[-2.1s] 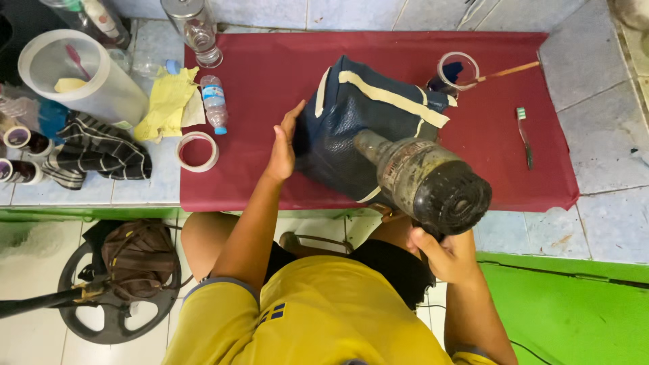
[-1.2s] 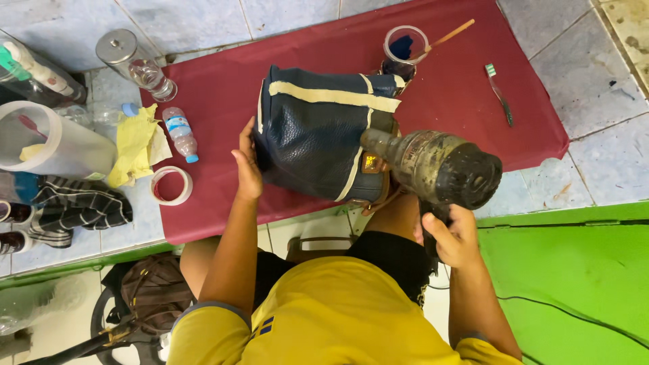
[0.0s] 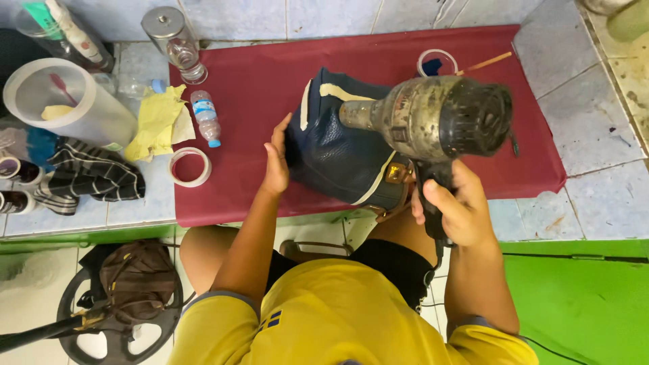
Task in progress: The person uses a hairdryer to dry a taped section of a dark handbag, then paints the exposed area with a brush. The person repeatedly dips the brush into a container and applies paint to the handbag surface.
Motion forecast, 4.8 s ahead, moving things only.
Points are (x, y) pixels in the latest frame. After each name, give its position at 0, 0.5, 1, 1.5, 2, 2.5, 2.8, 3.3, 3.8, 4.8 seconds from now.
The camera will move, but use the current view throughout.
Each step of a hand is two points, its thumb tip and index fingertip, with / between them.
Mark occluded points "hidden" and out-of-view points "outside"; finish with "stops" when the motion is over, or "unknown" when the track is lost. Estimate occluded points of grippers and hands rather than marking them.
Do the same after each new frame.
worn black and gray hairdryer: (434, 120) (382, 178) (443, 127) (435, 111) (491, 126) (427, 88) (434, 94) (481, 121) (433, 98) (456, 146)
right hand: (428, 189)/(415, 185) (382, 229)/(391, 228) (433, 195)/(427, 196) (430, 185)/(421, 180) (477, 190)/(468, 191) (428, 165)/(418, 164) (433, 174)/(424, 171) (469, 184)/(466, 185) (429, 172)/(422, 171) (448, 209)/(437, 189)

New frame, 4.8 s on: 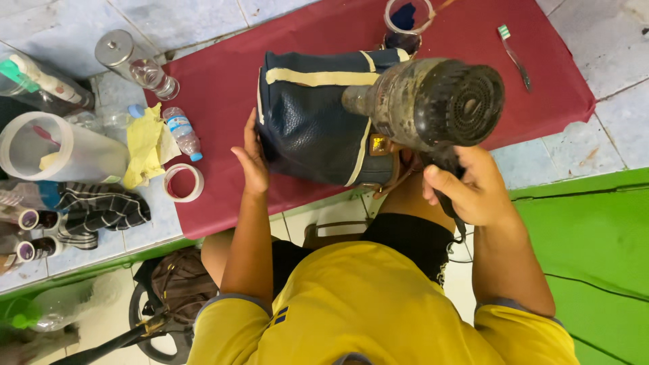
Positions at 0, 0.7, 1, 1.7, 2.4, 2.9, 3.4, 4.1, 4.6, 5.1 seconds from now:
worn black and gray hairdryer: (428, 104) (438, 137) (453, 117) (365, 64) (309, 202) (370, 100) (451, 71) (338, 190) (522, 124) (487, 75)
left hand: (230, 153)/(256, 112) (230, 155)/(254, 113) (231, 156)/(255, 114) (234, 155)/(259, 113) (234, 155)/(260, 113) (232, 155)/(257, 112) (234, 156)/(257, 116) (229, 155)/(257, 110) (233, 154)/(257, 113) (241, 144)/(260, 105)
right hand: (431, 177)/(417, 157) (445, 198)/(432, 193) (446, 184)/(438, 190) (377, 150)/(372, 153) (342, 236)/(341, 201) (382, 182)/(377, 183) (451, 150)/(457, 158) (360, 233)/(354, 216) (484, 168)/(477, 184) (474, 111)/(499, 106)

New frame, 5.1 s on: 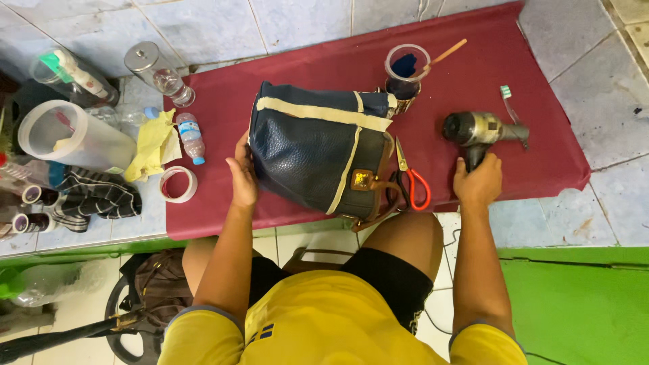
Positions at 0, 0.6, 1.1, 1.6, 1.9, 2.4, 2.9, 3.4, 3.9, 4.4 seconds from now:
dark navy leather handbag: (320, 152) (320, 154) (323, 164) (315, 167) (314, 166) (309, 159) (308, 163) (313, 167) (317, 166) (306, 167)
left hand: (224, 160)/(252, 127) (225, 161)/(252, 129) (204, 180)/(213, 141) (307, 211)/(271, 155) (325, 211)/(275, 158) (368, 218)/(320, 161) (382, 222)/(346, 155) (346, 230)/(305, 166) (277, 206)/(236, 152) (210, 202)/(219, 156)
right hand: (462, 163)/(486, 163) (411, 118)/(386, 136) (406, 123)/(353, 123) (394, 126)/(344, 128) (409, 152)/(361, 150) (434, 166)/(385, 158) (441, 170)/(394, 161) (413, 152)/(365, 148) (406, 161)/(360, 157) (433, 165)/(383, 157)

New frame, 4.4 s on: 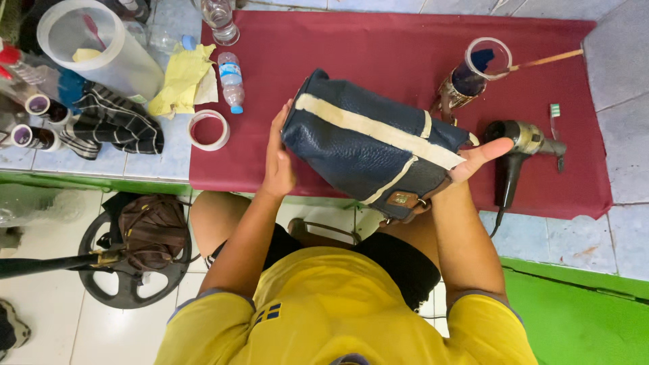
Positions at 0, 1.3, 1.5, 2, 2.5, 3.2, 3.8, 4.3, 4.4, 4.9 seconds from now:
dark navy leather handbag: (373, 145) (335, 128) (322, 129) (342, 93) (349, 89) (346, 106) (352, 113) (349, 113) (345, 120) (341, 136)
left hand: (278, 163)/(288, 112) (259, 119)/(273, 117) (249, 131)/(263, 119) (250, 148)/(295, 135) (381, 213)/(379, 196) (331, 198)/(352, 195) (348, 194)/(347, 196) (330, 194)/(335, 194) (324, 203)/(328, 201) (326, 224)/(325, 218)
right hand: (494, 171)/(444, 151) (445, 100)/(394, 87) (437, 92)/(389, 94) (472, 75)/(405, 44) (487, 69)/(417, 40) (449, 104)/(414, 81) (452, 154)/(428, 128) (439, 190)/(394, 181) (426, 205)/(384, 193) (413, 183)/(420, 175)

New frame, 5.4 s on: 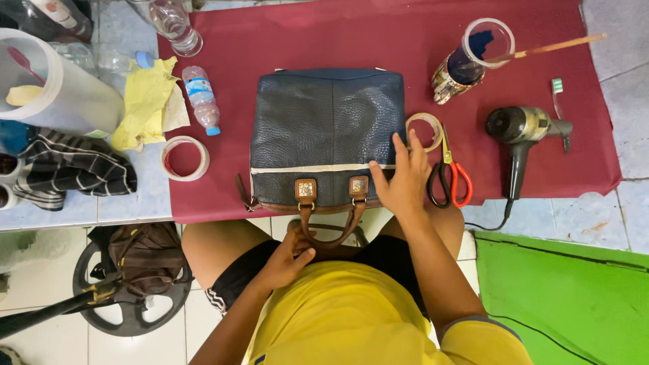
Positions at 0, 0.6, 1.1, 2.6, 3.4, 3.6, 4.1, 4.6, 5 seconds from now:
wooden-handled paintbrush: (542, 49) (542, 49) (542, 49) (508, 72) (569, 94) (554, 95) (475, 175) (458, 176) (444, 167)
left hand: (315, 255)/(309, 231) (319, 235)/(313, 232) (217, 177)/(220, 201) (217, 181)/(219, 191) (225, 185)/(223, 194) (226, 185)/(224, 194) (222, 184)/(226, 191) (230, 187)/(229, 196) (233, 186)/(231, 196)
right hand: (373, 169)/(397, 140) (396, 243)/(410, 226) (511, 94)/(551, 74) (497, 90)/(494, 86) (582, 93)/(573, 98) (558, 94)/(553, 97) (485, 176)/(482, 186) (456, 167)/(453, 181) (439, 161)/(436, 173)

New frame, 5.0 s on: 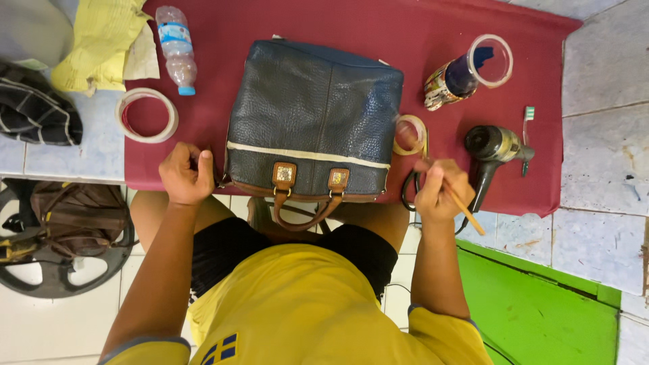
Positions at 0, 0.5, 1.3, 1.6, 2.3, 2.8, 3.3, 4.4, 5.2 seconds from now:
wooden-handled paintbrush: (438, 176) (451, 161) (443, 207) (420, 203) (427, 205) (411, 209) (407, 211) (405, 194) (433, 210)
right hand: (431, 168)/(424, 179) (455, 162)/(449, 169) (438, 202)/(432, 208) (420, 206)/(417, 208) (428, 205)/(423, 210) (407, 214)/(405, 213) (400, 212)/(399, 211) (399, 195)/(396, 196) (429, 206)/(424, 208)

